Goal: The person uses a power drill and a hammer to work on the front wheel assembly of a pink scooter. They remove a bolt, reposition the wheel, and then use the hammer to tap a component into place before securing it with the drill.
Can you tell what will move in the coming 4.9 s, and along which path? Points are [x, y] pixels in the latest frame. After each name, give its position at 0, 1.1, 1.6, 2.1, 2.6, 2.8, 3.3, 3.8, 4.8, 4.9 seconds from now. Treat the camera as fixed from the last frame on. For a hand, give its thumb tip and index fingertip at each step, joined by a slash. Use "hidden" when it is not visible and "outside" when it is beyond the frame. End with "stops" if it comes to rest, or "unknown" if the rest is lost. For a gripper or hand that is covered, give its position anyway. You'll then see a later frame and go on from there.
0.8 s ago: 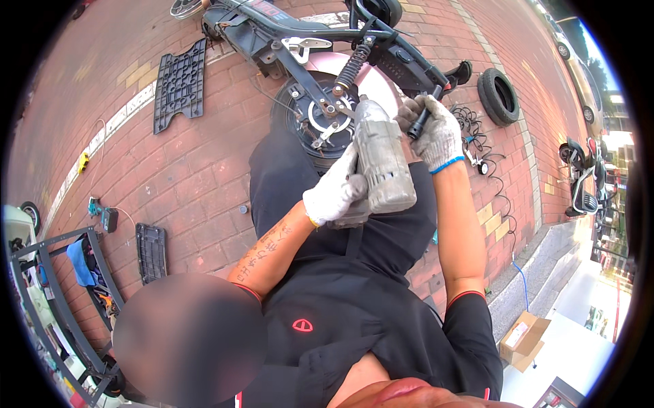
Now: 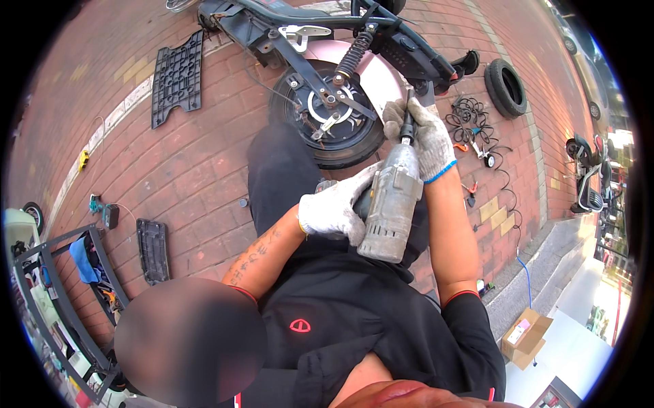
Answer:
grey cordless impact drill: [391, 206] [403, 218] [401, 216] [413, 190] [475, 162] [453, 157] [417, 104] [372, 63] [331, 59] [319, 62]
long black socket bit: [409, 115] [409, 124] [407, 132] [386, 95] [438, 74] [383, 81] [367, 96] hidden hidden hidden
left hand: [362, 242]/[389, 167] [387, 247]/[393, 181] [387, 247]/[387, 178] [403, 231]/[386, 144] [439, 172]/[421, 114] [395, 92]/[407, 89] [361, 81]/[374, 84] [326, 69]/[355, 61] [324, 89]/[322, 80] [320, 90]/[318, 83]
right hand: [414, 99]/[399, 105] [403, 123]/[400, 143] [409, 130]/[400, 147] [402, 165]/[394, 153] [423, 184]/[433, 162] [429, 180]/[429, 154] [399, 122]/[408, 118] [355, 91]/[370, 73] [363, 76]/[371, 82] [364, 78]/[370, 82]

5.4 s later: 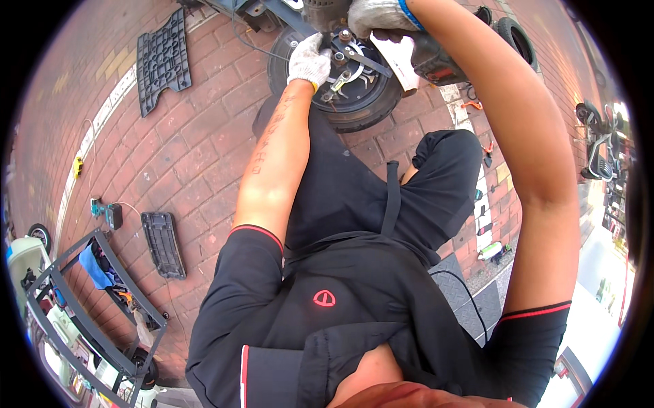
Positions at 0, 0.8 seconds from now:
grey cordless impact drill: [331, 12] [446, 64]
long black socket bit: [327, 40] [353, 34]
left hand: [329, 50]/[323, 39] [350, 42]/[352, 34]
right hand: [374, 34]/[382, 40] [392, 32]/[400, 39]

